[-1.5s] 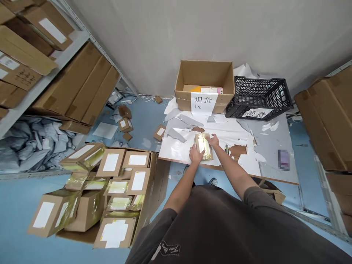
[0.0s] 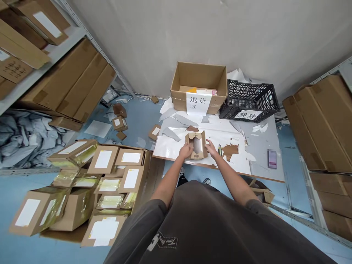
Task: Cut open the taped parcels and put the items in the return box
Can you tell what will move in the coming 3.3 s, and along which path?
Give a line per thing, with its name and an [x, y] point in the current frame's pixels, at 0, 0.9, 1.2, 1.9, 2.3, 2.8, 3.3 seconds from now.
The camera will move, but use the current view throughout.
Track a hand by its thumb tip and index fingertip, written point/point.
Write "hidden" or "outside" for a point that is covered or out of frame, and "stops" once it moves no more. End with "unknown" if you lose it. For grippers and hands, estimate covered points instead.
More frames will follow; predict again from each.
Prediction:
left hand: [192, 147]/[191, 143] [195, 163]/[191, 143] [195, 162]/[192, 144] [196, 163]/[193, 144] [197, 162]/[192, 144] [197, 162]/[192, 144] [195, 160]/[193, 147]
right hand: [203, 146]/[205, 141] [204, 149]/[204, 154] [208, 146]/[210, 140] [198, 143]/[194, 133] [200, 141]/[201, 134] [200, 146]/[203, 143] [194, 147]/[199, 142]

